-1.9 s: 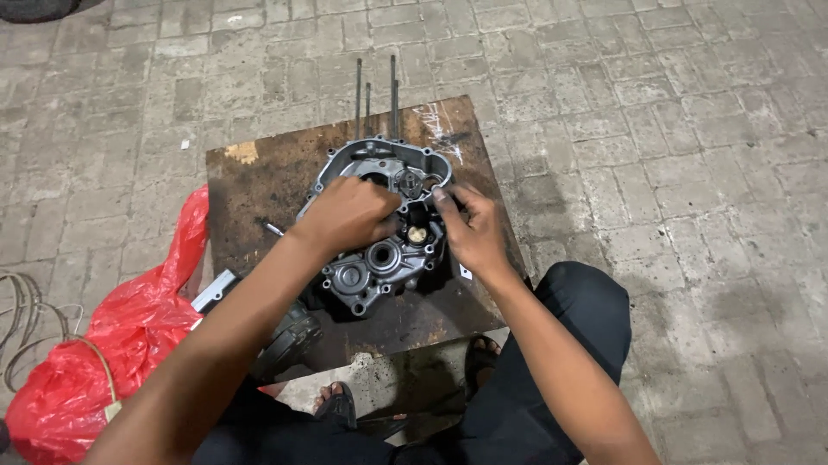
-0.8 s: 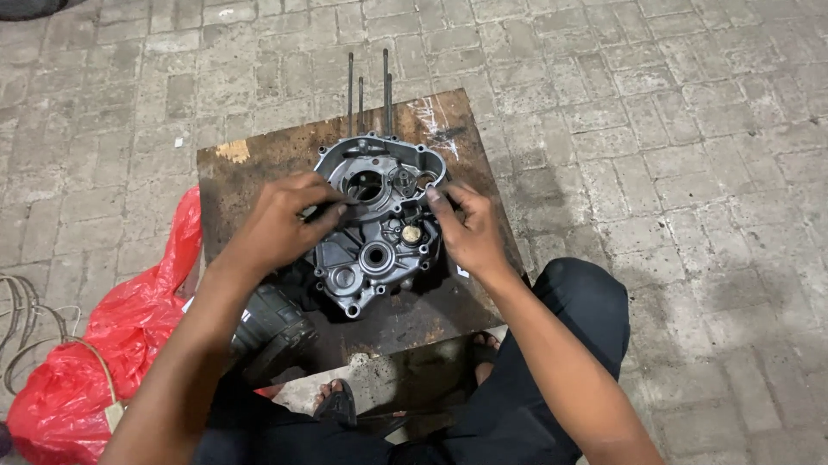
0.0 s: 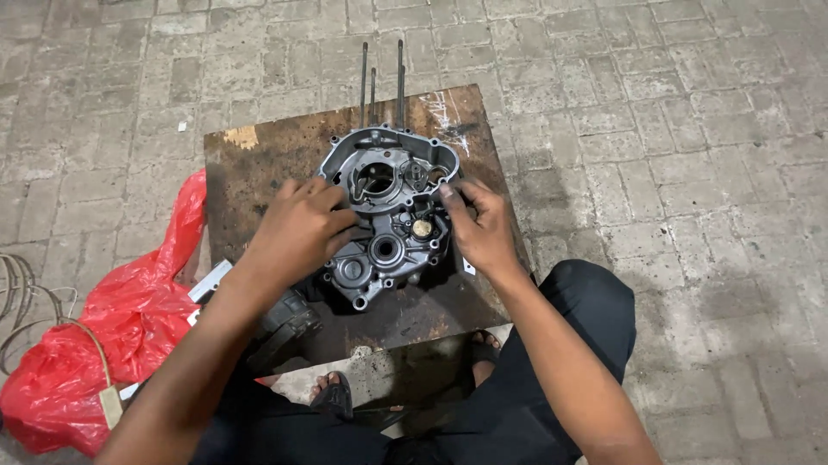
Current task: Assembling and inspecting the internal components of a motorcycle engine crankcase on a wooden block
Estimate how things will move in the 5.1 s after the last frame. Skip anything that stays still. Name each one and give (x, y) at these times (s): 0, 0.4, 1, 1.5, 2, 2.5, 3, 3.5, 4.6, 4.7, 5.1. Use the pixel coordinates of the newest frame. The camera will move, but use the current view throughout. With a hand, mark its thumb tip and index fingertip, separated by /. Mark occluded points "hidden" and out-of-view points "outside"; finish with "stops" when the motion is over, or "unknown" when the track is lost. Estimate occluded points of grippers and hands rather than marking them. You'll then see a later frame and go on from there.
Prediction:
folded dark gray sandpaper: hidden hidden (381, 272) (446, 233) (406, 277) (416, 282) (416, 276) (512, 221) (387, 313) (396, 310) (532, 212)
left hand: (350, 232)/(349, 224) (357, 218)/(345, 210) (367, 253)/(370, 240) (339, 267)/(338, 234) (365, 289)/(343, 212) (366, 295)/(347, 213) (375, 302)/(347, 212) (367, 317)/(359, 215) (363, 311)/(362, 233) stops
right hand: (445, 184)/(443, 212) (438, 187)/(437, 207) (380, 291)/(386, 250) (427, 221)/(439, 222) (418, 263)/(394, 264) (427, 274)/(399, 249) (411, 284)/(398, 259) (512, 222)/(506, 211) (386, 316)/(375, 309) (389, 319)/(390, 306) (525, 213)/(525, 205)

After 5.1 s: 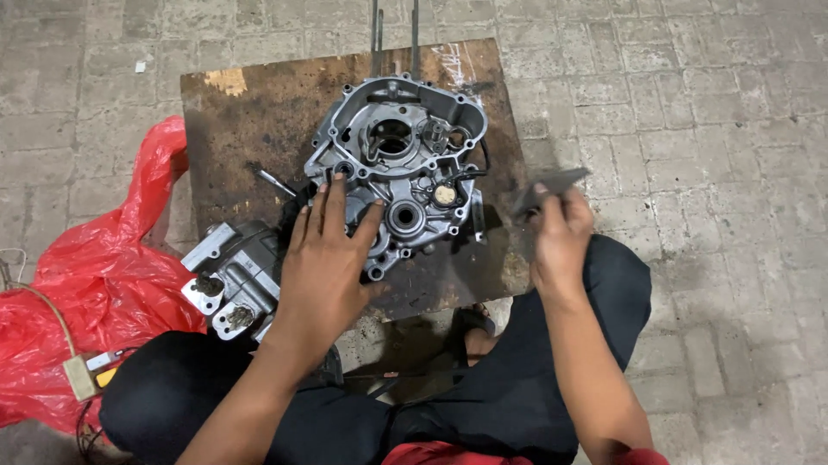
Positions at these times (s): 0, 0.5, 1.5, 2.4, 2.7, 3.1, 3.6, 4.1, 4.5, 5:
silver engine crankcase with long studs: (397, 171) (397, 170) (407, 155) (371, 160) (373, 157) (371, 140) (360, 128) (350, 122) (341, 122) (343, 120)
folded dark gray sandpaper: (549, 189) (485, 208) (497, 174) (469, 192) (473, 215) (449, 262) (444, 260) (458, 216) (425, 202) (415, 222)
left hand: (377, 286)/(378, 203) (449, 259)/(433, 167) (405, 159)/(357, 161) (370, 175)/(323, 173) (408, 165)/(299, 116) (396, 133)/(316, 75) (361, 120)/(275, 68) (352, 107)/(260, 61) (350, 112)/(263, 59) (359, 116)/(266, 59)
right hand: (542, 190)/(542, 182) (485, 207)/(478, 204) (493, 166)/(507, 175) (468, 189)/(462, 176) (455, 215)/(454, 210) (455, 259)/(435, 246) (428, 254)/(436, 231) (442, 206)/(457, 187) (439, 220)/(425, 185) (425, 238)/(410, 208)

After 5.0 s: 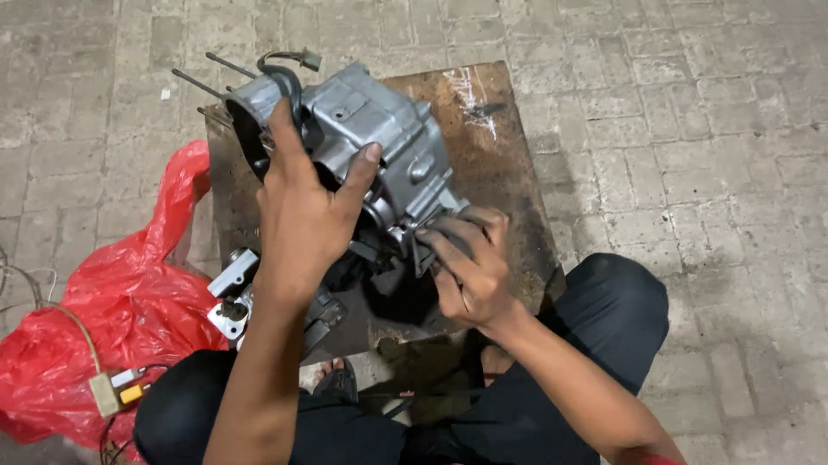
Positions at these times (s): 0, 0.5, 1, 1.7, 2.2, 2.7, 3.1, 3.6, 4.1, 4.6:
silver engine crankcase with long studs: (356, 155) (351, 159) (354, 154) (349, 162) (352, 166) (359, 175) (359, 182) (362, 178) (359, 180) (355, 179)
folded dark gray sandpaper: (426, 248) (445, 225) (442, 230) (459, 215) (487, 209) (486, 227) (442, 240) (436, 245) (430, 230) (422, 182)
left hand: (371, 153)/(283, 100) (368, 156)/(281, 102) (375, 152)/(282, 99) (370, 162)/(280, 107) (350, 161)/(271, 105) (322, 161)/(296, 90) (321, 151)/(302, 86) (324, 147)/(296, 86) (314, 145)/(289, 92) (316, 150)/(287, 95)
right hand: (436, 264)/(420, 234) (448, 246)/(438, 212) (453, 253)/(437, 217) (452, 244)/(440, 212) (489, 214)/(492, 219) (518, 213)/(480, 219) (445, 257)/(451, 213) (419, 251)/(427, 242) (415, 229)/(420, 226) (416, 172)/(429, 217)

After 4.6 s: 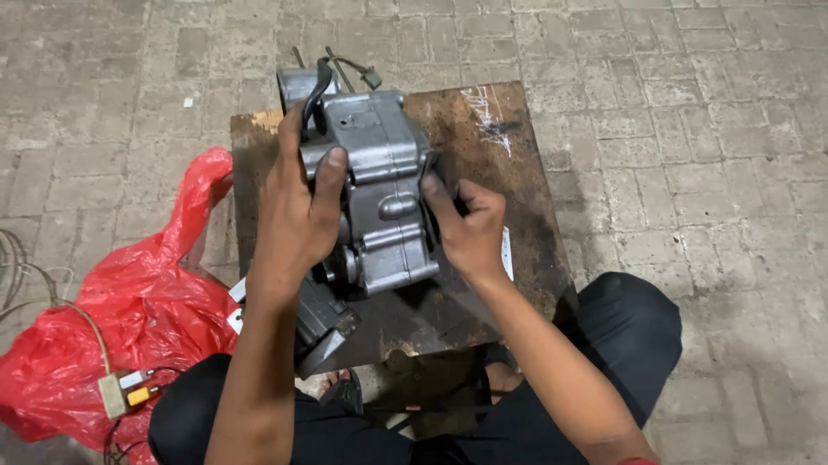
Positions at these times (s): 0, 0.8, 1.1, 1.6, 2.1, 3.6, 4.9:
folded dark gray sandpaper: (435, 189) (439, 234) (444, 238) (454, 235) (448, 217) (444, 214) (440, 190)
left hand: (334, 155)/(307, 101) (325, 156)/(302, 103) (330, 159)/(305, 105) (342, 162)/(319, 107) (347, 163)/(315, 106) (340, 163)/(305, 107) (347, 173)/(314, 112)
right hand: (430, 179)/(441, 224) (407, 231)/(427, 238) (422, 234)/(431, 229) (441, 219)/(456, 228) (427, 217)/(443, 200) (425, 201)/(450, 193) (410, 193)/(437, 174)

